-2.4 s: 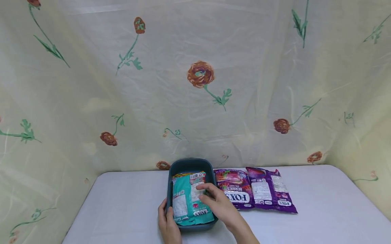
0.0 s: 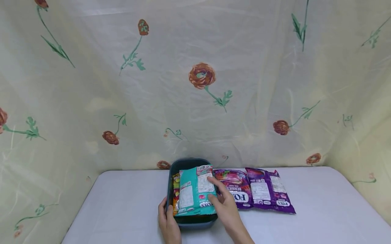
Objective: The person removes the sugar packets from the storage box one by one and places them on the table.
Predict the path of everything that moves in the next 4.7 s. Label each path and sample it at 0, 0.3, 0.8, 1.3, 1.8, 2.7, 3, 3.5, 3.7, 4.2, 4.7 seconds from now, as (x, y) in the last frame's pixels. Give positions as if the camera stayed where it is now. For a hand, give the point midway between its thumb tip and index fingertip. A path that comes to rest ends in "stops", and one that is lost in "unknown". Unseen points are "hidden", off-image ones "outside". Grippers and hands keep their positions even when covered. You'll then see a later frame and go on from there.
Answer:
teal candy packet: (197, 192) (199, 192) (201, 192) (205, 191) (209, 192) (214, 193) (215, 194) (217, 195) (219, 195) (220, 196) (222, 197)
right hand: (215, 180) (218, 181) (220, 181) (224, 182) (228, 182) (232, 184) (234, 185) (236, 186) (237, 186) (239, 187) (241, 188)

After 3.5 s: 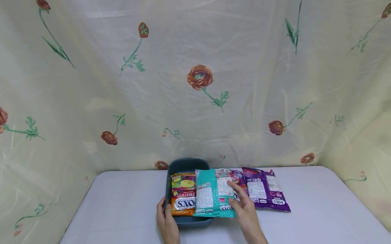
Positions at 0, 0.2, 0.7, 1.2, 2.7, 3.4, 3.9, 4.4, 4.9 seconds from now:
teal candy packet: (215, 194) (216, 194) (218, 195) (219, 196) (231, 201) (238, 206) (239, 212) (239, 220) (238, 224)
right hand: (233, 185) (234, 185) (236, 186) (238, 187) (249, 192) (256, 197) (256, 201) (256, 209) (255, 214)

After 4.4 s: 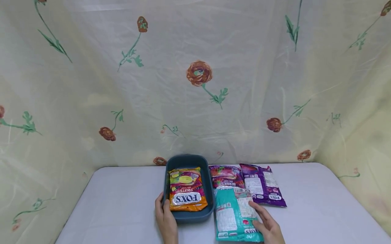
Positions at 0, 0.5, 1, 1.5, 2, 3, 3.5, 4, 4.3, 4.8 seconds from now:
right hand: (253, 204) (252, 209) (249, 215) (249, 215) (253, 203) (224, 185) (210, 183) (204, 184) (204, 182) (204, 179)

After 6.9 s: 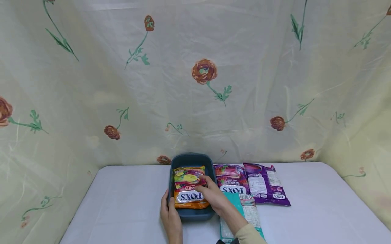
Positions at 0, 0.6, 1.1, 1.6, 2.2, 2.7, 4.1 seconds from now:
orange Fox's Fruits candy packet: (191, 188) (190, 187) (190, 186) (190, 184) (190, 184) (191, 183) (213, 183)
right hand: (205, 177) (202, 180) (200, 181) (205, 176) (204, 175) (206, 173) (234, 175)

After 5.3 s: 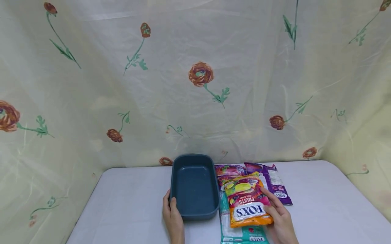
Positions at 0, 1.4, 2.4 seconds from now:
orange Fox's Fruits candy packet: (247, 201) (265, 211) (272, 220)
right hand: (264, 189) (284, 202) (290, 214)

